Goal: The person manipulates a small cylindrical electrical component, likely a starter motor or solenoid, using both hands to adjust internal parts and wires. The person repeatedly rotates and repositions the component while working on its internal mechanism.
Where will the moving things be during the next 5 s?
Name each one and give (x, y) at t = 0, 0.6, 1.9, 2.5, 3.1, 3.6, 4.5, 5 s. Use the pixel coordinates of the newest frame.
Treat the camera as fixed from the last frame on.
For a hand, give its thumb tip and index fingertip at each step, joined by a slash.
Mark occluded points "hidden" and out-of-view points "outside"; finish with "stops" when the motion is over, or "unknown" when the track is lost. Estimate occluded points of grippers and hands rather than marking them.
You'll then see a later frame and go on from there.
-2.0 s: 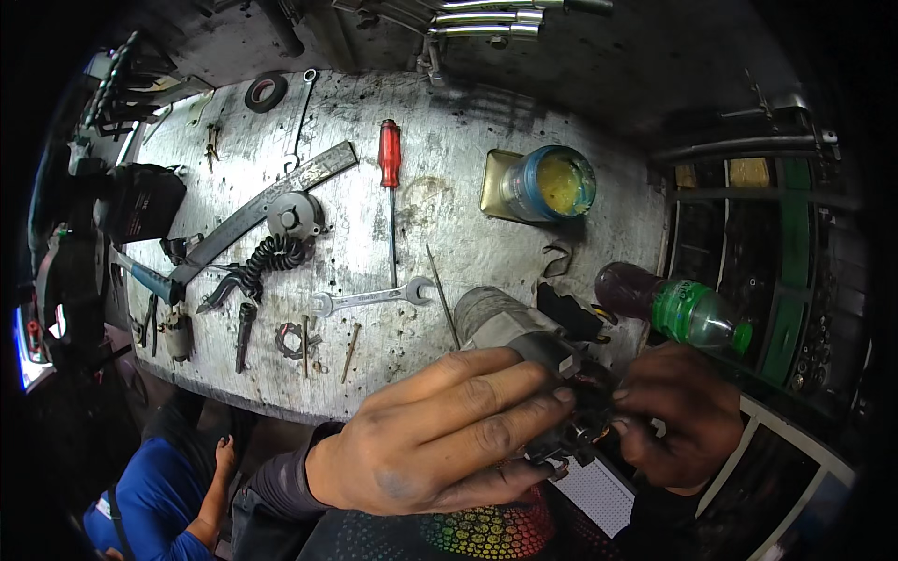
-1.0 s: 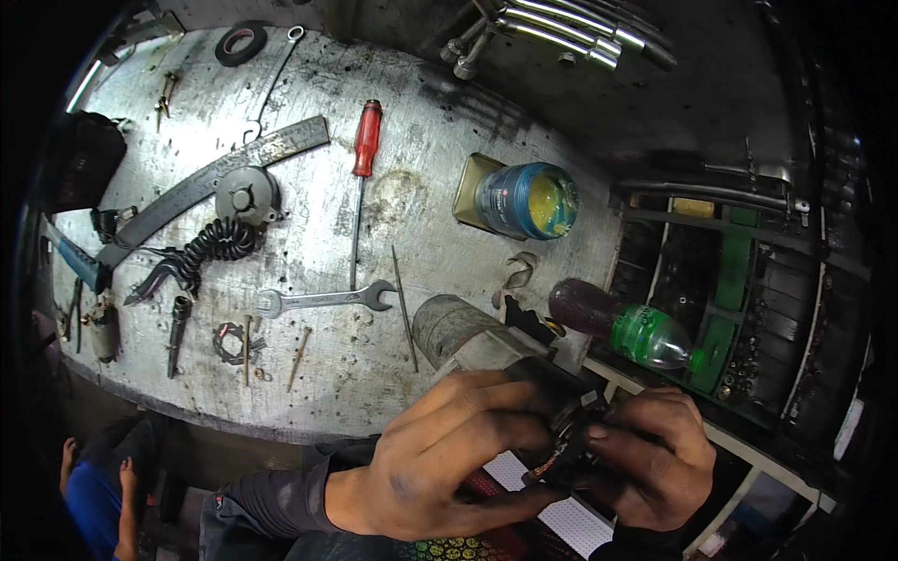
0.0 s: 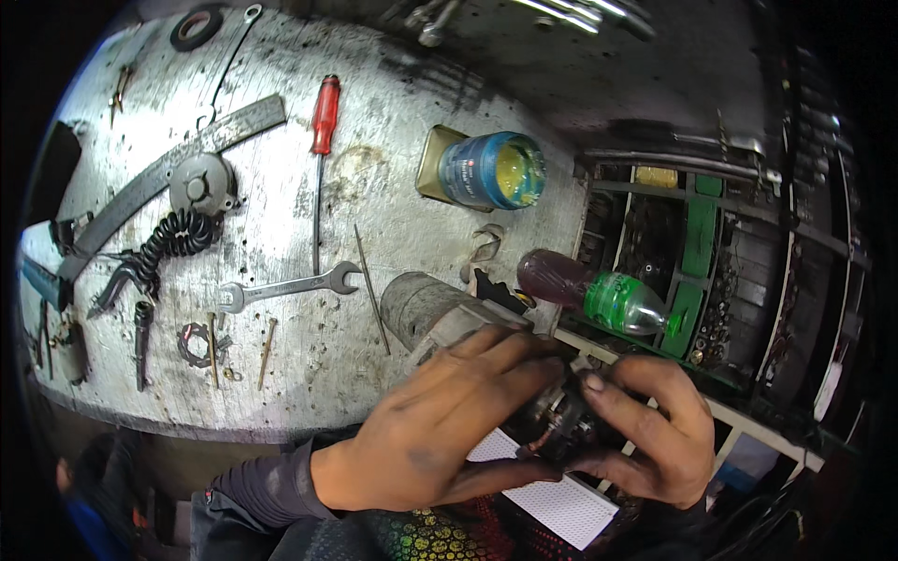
starter motor with exposed brush holder: (491, 367) (533, 392) (548, 395) (539, 377) (501, 355) (505, 356) (489, 361) (519, 387)
left hand: (536, 468)/(556, 365) (477, 447)/(488, 422) (505, 442)/(555, 371) (499, 474)/(505, 385) (501, 496)/(513, 424) (520, 475)/(542, 394) (537, 460)/(557, 339) (534, 443)/(543, 311)
right hand: (573, 467)/(581, 383) (558, 464)/(565, 381) (578, 384)/(570, 365) (581, 400)/(580, 379) (595, 422)/(590, 398) (591, 414)/(592, 391) (578, 456)/(588, 387) (606, 455)/(616, 280)

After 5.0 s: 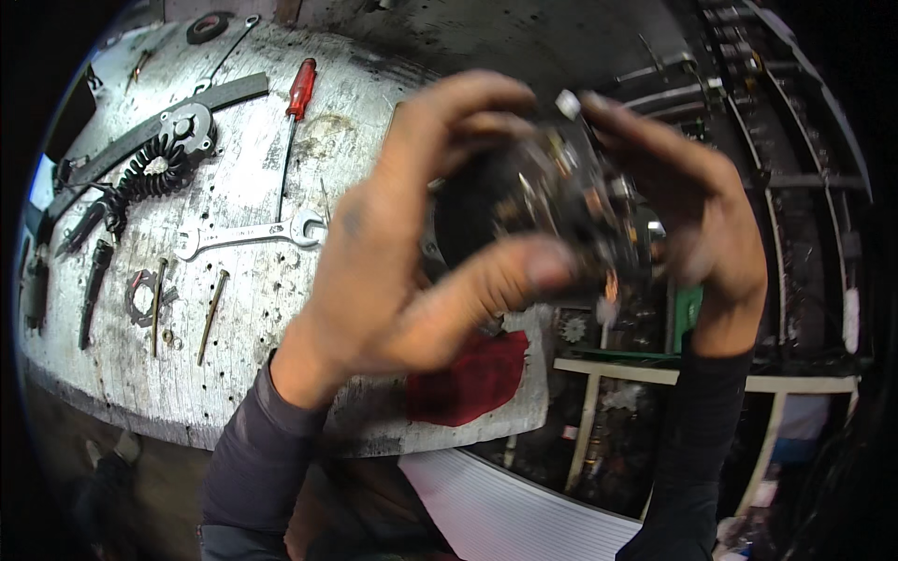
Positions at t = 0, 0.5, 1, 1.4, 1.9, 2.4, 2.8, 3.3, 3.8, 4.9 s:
starter motor with exposed brush holder: (512, 217) (519, 240) (546, 214) (563, 215) (562, 213) (564, 215) (560, 214) stops
left hand: (563, 299)/(505, 91) (527, 192)/(491, 67) (521, 246)/(455, 104) (530, 298)/(566, 228) (536, 306)/(563, 227) (547, 305)/(573, 233) (545, 302)/(565, 222) (521, 315)/(560, 230) (523, 305)/(547, 248) (552, 301)/(574, 243)
right hand: (681, 269)/(582, 100) (663, 288)/(693, 261) (575, 296)/(610, 262) (585, 295)/(609, 260) (602, 302)/(612, 248) (604, 303)/(605, 247) (608, 299)/(603, 243) (606, 301)/(617, 245) (609, 304)/(616, 243) (608, 299)/(620, 237)

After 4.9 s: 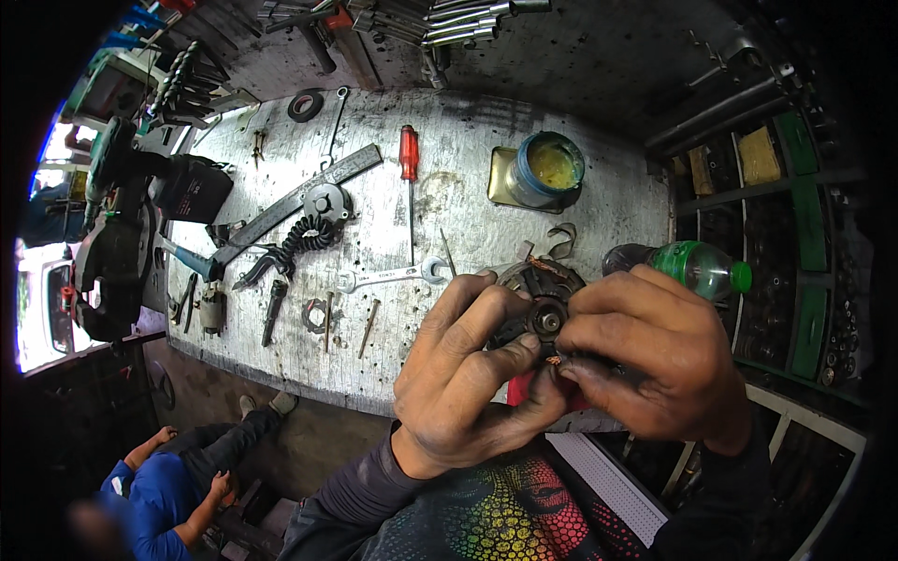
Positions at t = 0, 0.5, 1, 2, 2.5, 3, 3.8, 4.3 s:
left hand: (544, 363)/(529, 343) (540, 363)/(525, 344) (534, 367)/(525, 340) (536, 365)/(526, 336) (538, 363)/(529, 317) (524, 364)/(506, 270) (516, 373)/(493, 262) (526, 371)/(494, 268)
right hand: (577, 370)/(573, 336) (579, 369)/(571, 337) (584, 367)/(579, 341) (585, 352)/(582, 331) (579, 385)/(567, 348) (589, 387)/(573, 350) (567, 369)/(583, 347) (586, 380)/(576, 348)

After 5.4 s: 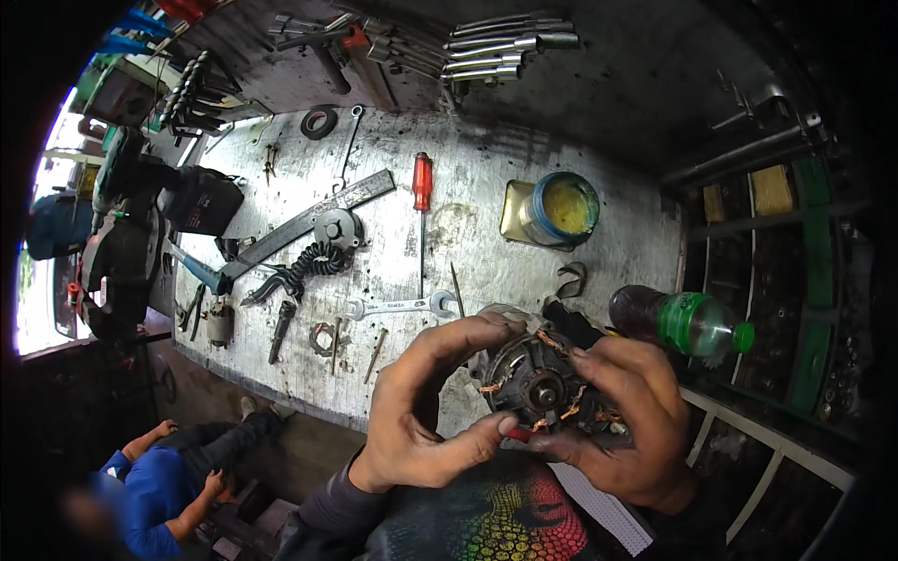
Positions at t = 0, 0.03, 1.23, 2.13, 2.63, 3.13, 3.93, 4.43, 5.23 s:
starter motor with exposed brush holder: (537, 379) (537, 379) (533, 360) (560, 351) (549, 351) (531, 362) (534, 357) (538, 364) (548, 365)
left hand: (507, 434)/(493, 329) (507, 433)/(492, 329) (553, 439)/(552, 314) (553, 401)/(536, 298) (548, 386)/(540, 298) (538, 449)/(543, 288) (524, 421)/(539, 343) (514, 401)/(549, 306) (526, 402)/(561, 278)
right hand: (538, 447)/(577, 353) (538, 447)/(577, 355) (576, 462)/(574, 325) (569, 438)/(632, 293) (569, 432)/(563, 309) (569, 460)/(568, 326) (631, 392)/(628, 361) (610, 406)/(623, 344) (578, 409)/(600, 337)

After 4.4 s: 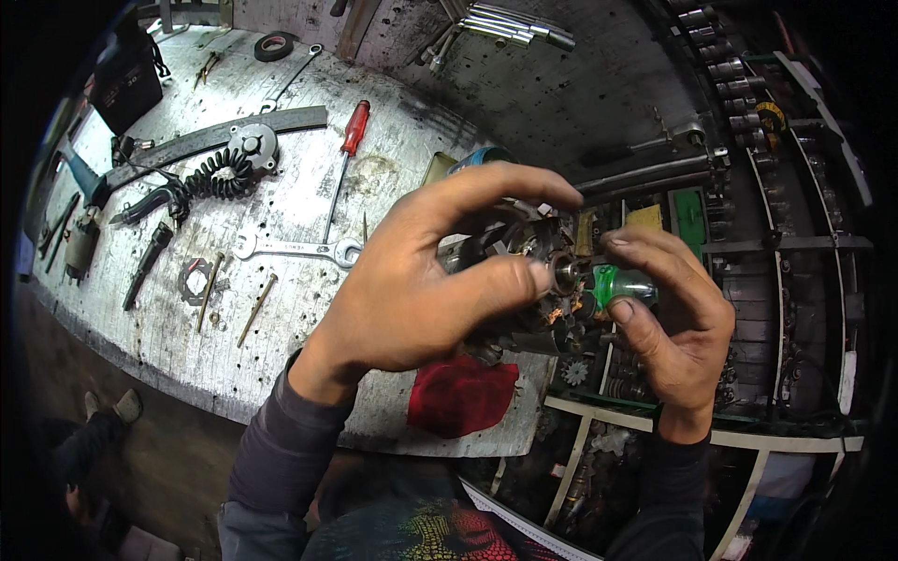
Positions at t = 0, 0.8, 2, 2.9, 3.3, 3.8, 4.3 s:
left hand: (550, 276)/(554, 203) (556, 283)/(546, 196) (518, 329)/(508, 199) (514, 334)/(496, 204) (445, 338)/(392, 150) (233, 476)/(226, 477) (308, 282)/(314, 268)
right hand: (608, 310)/(616, 246) (565, 328)/(584, 251) (542, 365)/(551, 323) (445, 508)/(435, 522) (406, 501)/(402, 498) (669, 334)/(650, 307) (573, 285)/(564, 253)

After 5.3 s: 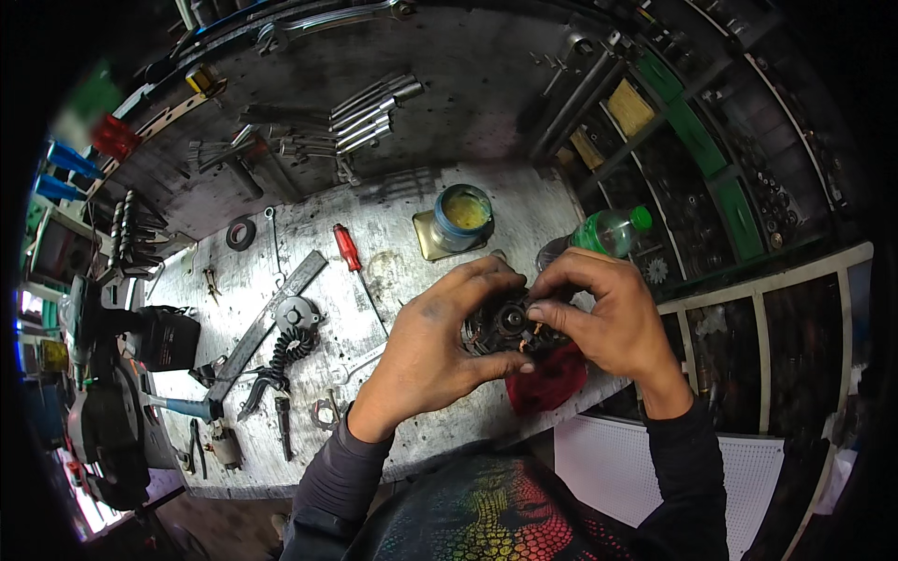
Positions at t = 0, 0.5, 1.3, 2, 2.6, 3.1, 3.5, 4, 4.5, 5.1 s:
starter motor with exposed brush holder: (508, 323) (506, 321) (493, 334) (487, 333) (500, 320) stops
small metal coil spring: hidden hidden hidden hidden hidden hidden hidden (350, 401) (366, 407) (570, 339)
left hand: (525, 367)/(512, 284) (519, 347)/(506, 283) (509, 306)/(504, 297) (502, 306)/(505, 287) (462, 298)/(449, 252) (424, 517)/(430, 518) (341, 423)/(336, 418) (348, 414)/(340, 410) (332, 415)/(325, 410) (527, 362)/(477, 268)
right hand: (536, 313)/(539, 291) (538, 310)/(535, 289) (543, 331)/(535, 306) (549, 327)/(537, 306) (615, 361)/(614, 308) (571, 481)/(571, 482) (402, 427)/(396, 419) (353, 388)/(353, 389) (368, 416)/(358, 403) (578, 340)/(573, 316)

